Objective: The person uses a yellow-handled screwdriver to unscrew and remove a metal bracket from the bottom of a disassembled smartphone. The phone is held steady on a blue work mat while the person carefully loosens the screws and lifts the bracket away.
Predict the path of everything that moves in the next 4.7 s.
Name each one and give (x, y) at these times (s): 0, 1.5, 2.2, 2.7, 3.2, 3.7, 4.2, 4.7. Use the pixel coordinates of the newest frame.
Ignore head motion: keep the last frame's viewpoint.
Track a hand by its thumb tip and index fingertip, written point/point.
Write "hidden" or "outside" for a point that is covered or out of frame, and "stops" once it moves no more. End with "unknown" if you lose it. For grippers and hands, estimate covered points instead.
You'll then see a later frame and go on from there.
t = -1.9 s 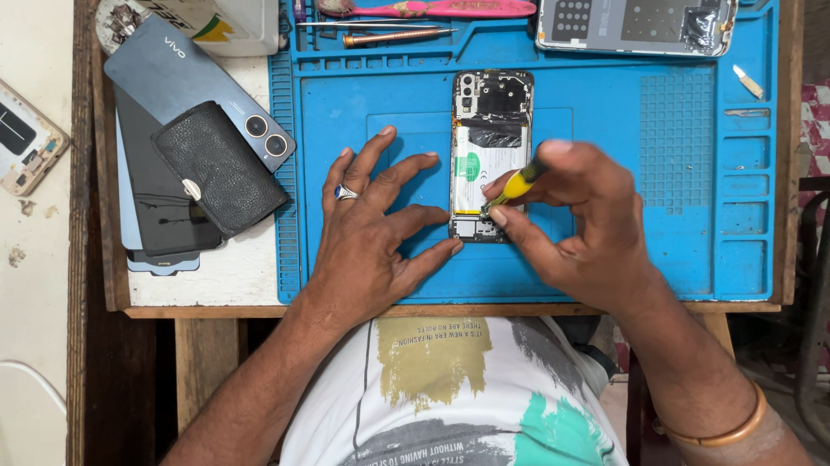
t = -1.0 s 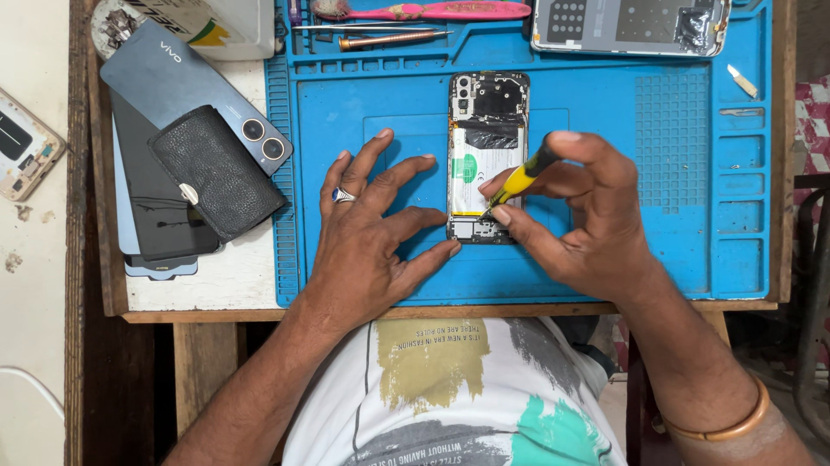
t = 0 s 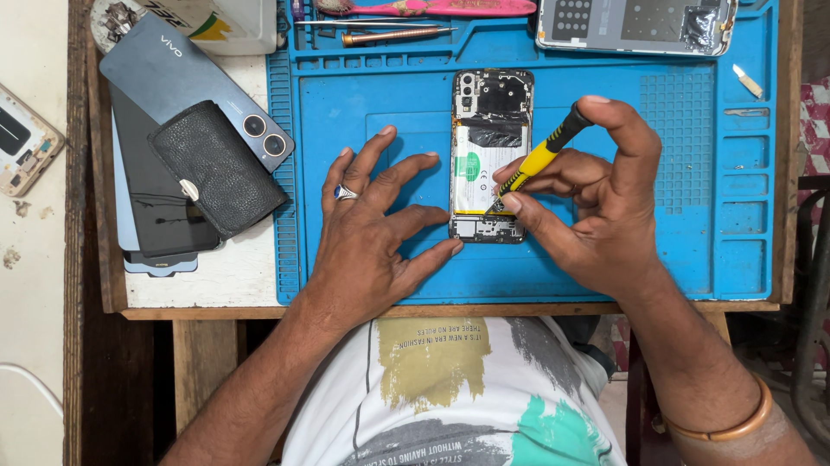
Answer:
yellow and black screwdriver: (538, 159) (512, 186) (519, 180) (521, 175) (519, 173) stops
right hand: (513, 200)/(583, 114) (497, 209)/(537, 145) (489, 206)/(553, 137) (486, 212)/(558, 133) (488, 220)/(554, 126) (496, 215)/(558, 130) (495, 214)/(556, 129) (495, 208)/(557, 115)

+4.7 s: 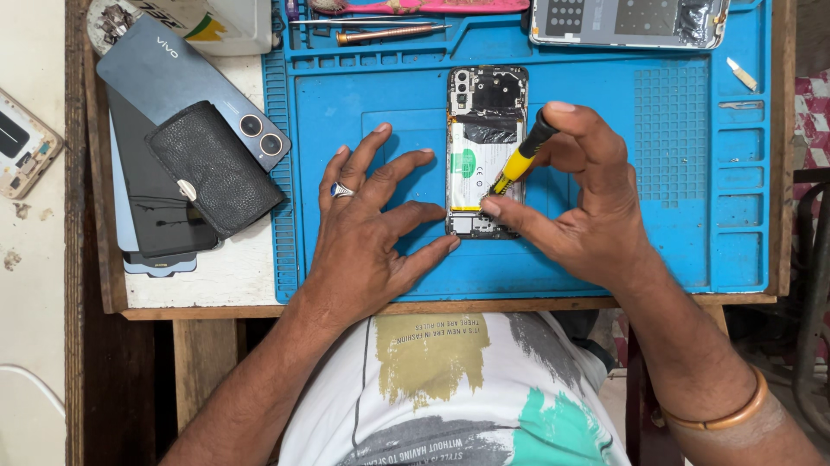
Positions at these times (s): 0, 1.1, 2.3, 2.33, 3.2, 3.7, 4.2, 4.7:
yellow and black screwdriver: (517, 164) (524, 158) (526, 156) (527, 155) (527, 157) (525, 157) (495, 179) (527, 159)
right hand: (492, 206)/(552, 112) (495, 199)/(567, 101) (499, 197)/(571, 106) (499, 198)/(571, 105) (499, 194)/(571, 96) (499, 197)/(567, 102) (485, 218)/(534, 125) (501, 198)/(570, 101)

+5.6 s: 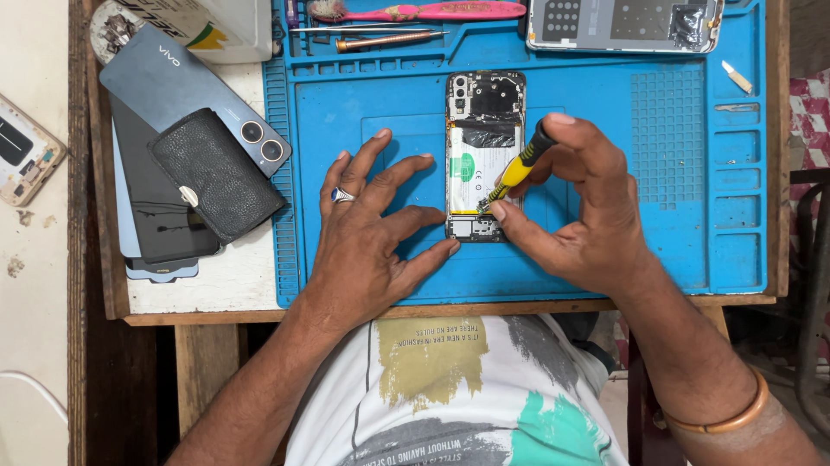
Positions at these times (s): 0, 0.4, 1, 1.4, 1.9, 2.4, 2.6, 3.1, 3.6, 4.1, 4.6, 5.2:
right hand: (495, 205)/(548, 122) (492, 204)/(553, 124) (495, 208)/(557, 117) (493, 210)/(549, 118) (491, 220)/(549, 131) (486, 213)/(545, 131) (490, 211)/(542, 117) (493, 202)/(556, 108) (493, 199)/(558, 106) (495, 197)/(562, 104) (497, 198)/(566, 101) (494, 203)/(554, 108)

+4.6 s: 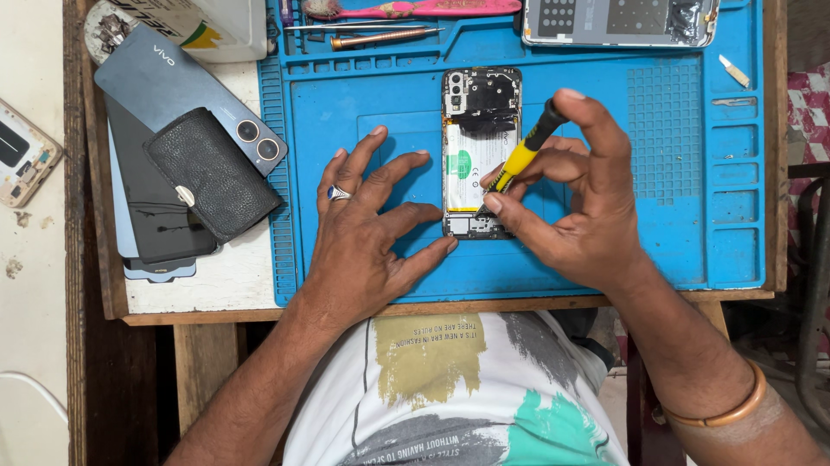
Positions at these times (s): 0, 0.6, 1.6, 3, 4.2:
yellow and black screwdriver: (520, 158) (515, 160) (509, 173) (521, 162) (653, 109)
left hand: (452, 249)/(437, 226) (452, 249)/(437, 227) (452, 251)/(437, 228) (452, 250)/(437, 228) (433, 217)/(426, 211)
right hand: (494, 196)/(562, 98) (492, 201)/(550, 105) (488, 205)/(544, 117) (503, 200)/(565, 103) (604, 157)/(752, 69)

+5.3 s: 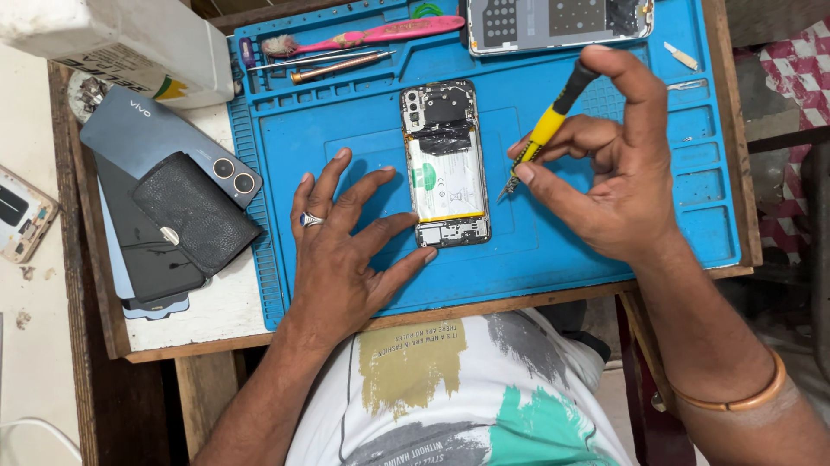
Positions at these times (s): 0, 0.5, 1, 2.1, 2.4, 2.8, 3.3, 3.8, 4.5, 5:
yellow and black screwdriver: (546, 128) (519, 149) (555, 132) (533, 135) (529, 142) (523, 148) (526, 148) (509, 159) stops
left hand: (432, 262)/(415, 231) (430, 264)/(413, 233) (440, 268)/(418, 231) (445, 274)/(436, 238) (446, 275)/(430, 237) (443, 268)/(426, 239) (446, 267)/(426, 239) (453, 269)/(425, 219) (461, 276)/(422, 205) (438, 266)/(418, 198)
right hand: (528, 168)/(595, 69) (512, 192)/(553, 88) (542, 164)/(570, 67) (516, 183)/(514, 161) (513, 193)/(513, 169) (509, 198)/(509, 174) (525, 189)/(502, 176) (513, 191)/(519, 172) (491, 203)/(491, 175) (495, 233)/(510, 210)

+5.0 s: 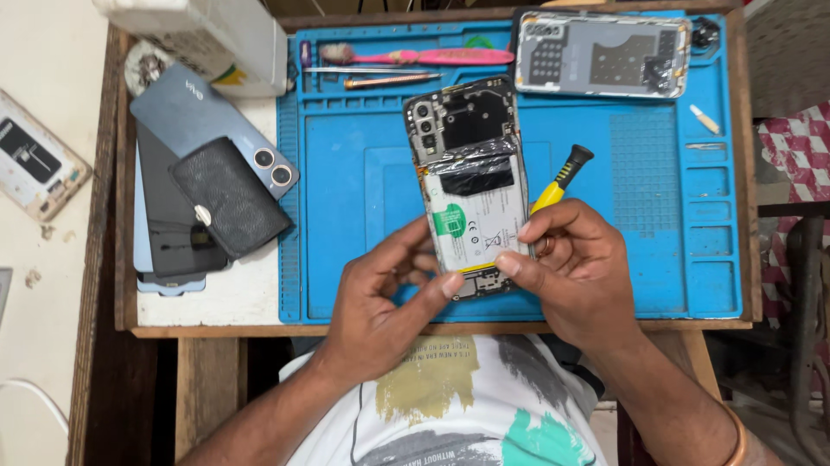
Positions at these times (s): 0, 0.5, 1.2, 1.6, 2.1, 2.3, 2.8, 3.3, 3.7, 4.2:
opened smartphone with exposed white battery: (472, 188) (471, 188) (444, 169) (443, 167) (443, 162) (445, 160) (453, 165) (456, 163) (453, 160) (445, 163)
left hand: (455, 283)/(443, 215) (445, 249)/(458, 222) (424, 232)/(436, 206) (426, 227)/(435, 200) (426, 228)/(437, 199) (425, 224)/(441, 198) (426, 221)/(446, 200) (427, 225)/(446, 196) (443, 247)/(444, 191) (441, 253)/(419, 179)
right hand: (511, 259)/(529, 239) (511, 254)/(512, 225) (506, 255)/(507, 226) (505, 246)/(506, 220) (508, 241)/(510, 213) (510, 241)/(513, 213) (518, 243)/(524, 212) (522, 245)/(532, 214) (523, 242)/(531, 211) (520, 249)/(526, 222)

